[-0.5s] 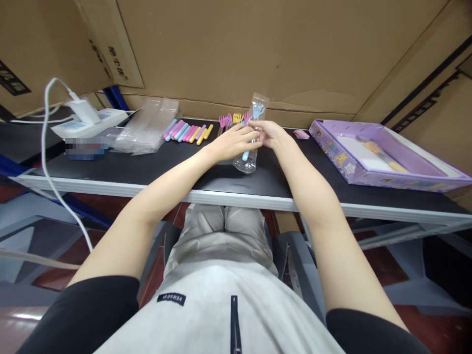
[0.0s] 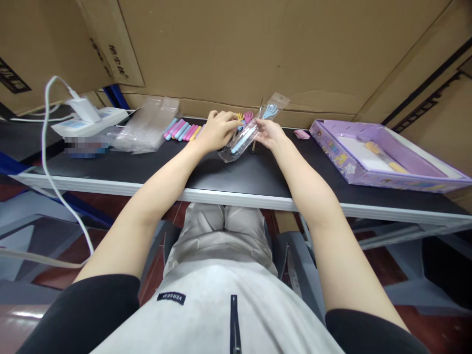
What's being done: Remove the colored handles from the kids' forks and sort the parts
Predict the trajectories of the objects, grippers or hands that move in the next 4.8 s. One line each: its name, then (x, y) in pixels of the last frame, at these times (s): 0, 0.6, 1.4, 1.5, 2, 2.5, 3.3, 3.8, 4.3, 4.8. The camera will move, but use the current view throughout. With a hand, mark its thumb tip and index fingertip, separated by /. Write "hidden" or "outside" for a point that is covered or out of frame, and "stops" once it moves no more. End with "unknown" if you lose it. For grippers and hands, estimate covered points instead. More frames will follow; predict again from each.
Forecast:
blue fork in clear plastic bag: (253, 131) (251, 129) (236, 125) (231, 127) (230, 127) (229, 127) (229, 127) (228, 130) (227, 133) (226, 133)
small pink label card: (302, 134) (302, 134) (302, 134) (302, 134) (302, 134) (302, 134) (298, 131) (293, 123) (287, 115) (263, 113)
left hand: (235, 129)/(244, 128) (235, 142)/(242, 133) (216, 133)/(227, 126) (214, 134)/(223, 126) (211, 136)/(220, 126) (211, 135)/(220, 126) (210, 135)/(219, 125) (210, 138)/(219, 127) (206, 142)/(218, 133) (205, 143)/(217, 134)
right hand: (254, 121)/(254, 119) (249, 125)/(249, 124) (260, 117)/(260, 116) (286, 122)/(282, 116) (301, 135)/(302, 133) (296, 135)/(303, 133) (297, 135)/(301, 132) unknown

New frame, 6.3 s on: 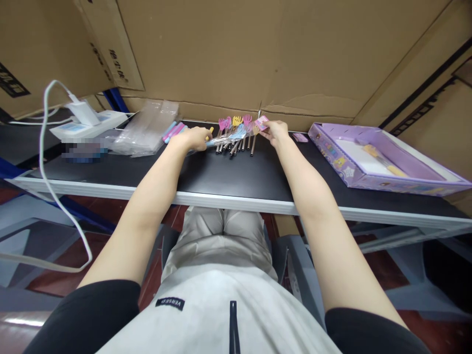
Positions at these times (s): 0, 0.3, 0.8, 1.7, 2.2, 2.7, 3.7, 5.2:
blue fork in clear plastic bag: (224, 139) (224, 139) (213, 145) (210, 145) stops
small pink label card: (262, 123) (260, 125) (259, 124) (256, 127) (253, 127) (254, 127) (252, 128) (250, 130)
left hand: (201, 148)/(211, 142) (198, 148)/(208, 143) (243, 140)/(241, 128) (253, 139)/(246, 126) (251, 139)/(245, 127) (253, 139)/(248, 128) stops
right hand: (259, 125)/(269, 120) (260, 127)/(266, 120) (259, 127)/(260, 120) (257, 128)/(262, 122) (255, 128)/(258, 120) (253, 130)/(254, 126) (254, 127)/(258, 126) (249, 132)/(257, 127)

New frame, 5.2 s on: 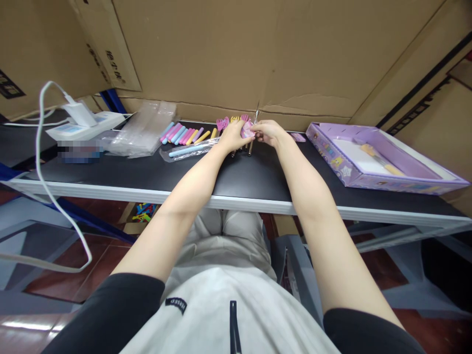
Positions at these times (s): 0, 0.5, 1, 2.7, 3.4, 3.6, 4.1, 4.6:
blue fork in clear plastic bag: (205, 147) (205, 147) (205, 146) (222, 133) (198, 111) (198, 111) (200, 113) (204, 114)
small pink label card: (248, 130) (247, 130) (246, 128) (251, 118) (168, 81) (168, 82) (170, 93) (176, 98)
left hand: (251, 139)/(247, 129) (250, 138)/(247, 126) (251, 136)/(246, 125) (213, 139)/(214, 136) (203, 110)/(194, 110) (205, 106)/(192, 111) (209, 107)/(196, 113) (219, 121)/(210, 116)
right hand: (247, 132)/(255, 127) (247, 130)/(252, 126) (246, 118)/(253, 120) (247, 114)/(251, 113) (220, 143)/(226, 133) (220, 140)/(227, 133) (220, 132)/(226, 126) (220, 134)/(221, 120)

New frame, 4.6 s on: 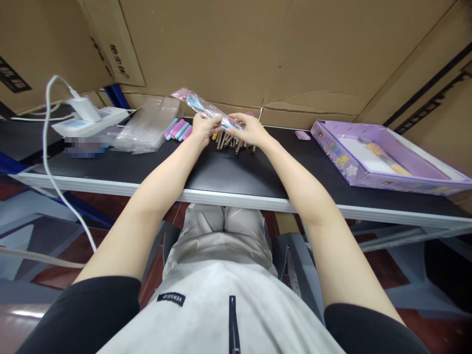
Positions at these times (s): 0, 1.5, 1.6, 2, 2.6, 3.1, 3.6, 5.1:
blue fork in clear plastic bag: (209, 110) hidden hidden (387, 158) stops
small pink label card: (181, 94) hidden hidden (363, 140) stops
yellow-headed fork with metal shaft: (254, 148) (254, 148) (254, 148) (254, 148) (254, 148) (255, 139) (260, 138) (264, 138)
yellow fork handle: (215, 136) (215, 136) (215, 136) (215, 136) (215, 136) (215, 136) (215, 136) (221, 118)
left hand: (223, 118)/(214, 113) (229, 136)/(229, 136) (229, 136)/(229, 136) (229, 135)/(229, 135) (226, 128)/(226, 126) (223, 126)/(227, 127) (205, 121)/(205, 119) (214, 124)/(213, 121)

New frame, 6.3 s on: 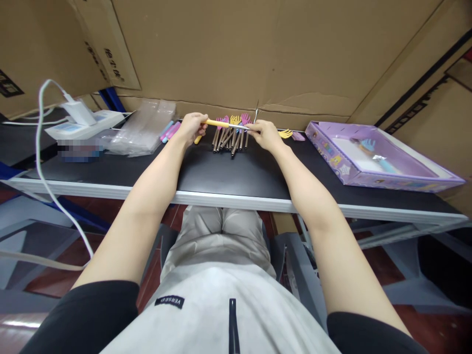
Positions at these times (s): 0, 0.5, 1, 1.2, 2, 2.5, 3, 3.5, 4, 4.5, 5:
yellow-headed fork with metal shaft: (262, 130) (264, 127) (262, 133) (263, 129) (262, 132) (256, 133) (252, 132) (253, 129) (254, 129) (261, 120) (258, 131)
yellow fork handle: (218, 123) (219, 121) (218, 122) (217, 122) (218, 122) (209, 122) (205, 127) (210, 126) (217, 127) (241, 132) (251, 141)
left hand: (206, 118)/(205, 119) (206, 115)/(207, 120) (207, 113)/(206, 117) (204, 115)/(205, 118) (207, 115)/(207, 118) (198, 118)/(197, 118) (199, 115)/(198, 121) (202, 110)/(206, 120) (210, 111)/(211, 122) (240, 130)/(237, 140) (240, 133)/(239, 143)
right hand: (249, 132)/(242, 129) (251, 129)/(243, 129) (245, 132)/(241, 134) (248, 131)/(241, 132) (243, 131)/(240, 131) (244, 132)/(248, 136) (240, 135)/(244, 138) (242, 131)/(243, 137) (238, 131)/(239, 136) (249, 124)/(246, 128) (258, 134)/(249, 134)

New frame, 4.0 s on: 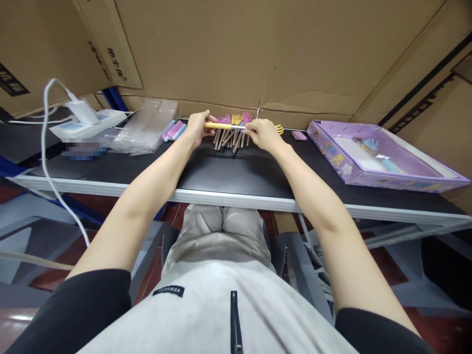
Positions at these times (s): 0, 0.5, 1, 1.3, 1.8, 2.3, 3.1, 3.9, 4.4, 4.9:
yellow-headed fork with metal shaft: (256, 128) (263, 119) (259, 130) (263, 137) (262, 139) (263, 138) (263, 139) (263, 139) (263, 139) (257, 123)
yellow fork handle: (218, 126) (242, 131) (253, 140) (260, 148) (260, 149) (260, 149) (260, 150) (258, 149) (257, 148) (238, 139)
left hand: (212, 110)/(212, 121) (242, 129)/(239, 139) (242, 132)/(241, 142) (231, 130)/(228, 135) unknown
right hand: (240, 130)/(241, 136) (251, 123)/(248, 128) (259, 133)/(250, 134) (265, 140)/(256, 139) (265, 141)/(256, 140) (265, 142)/(256, 140) (265, 142)/(256, 140) (264, 142)/(255, 139) (265, 140)/(258, 142) (254, 127)/(244, 130)

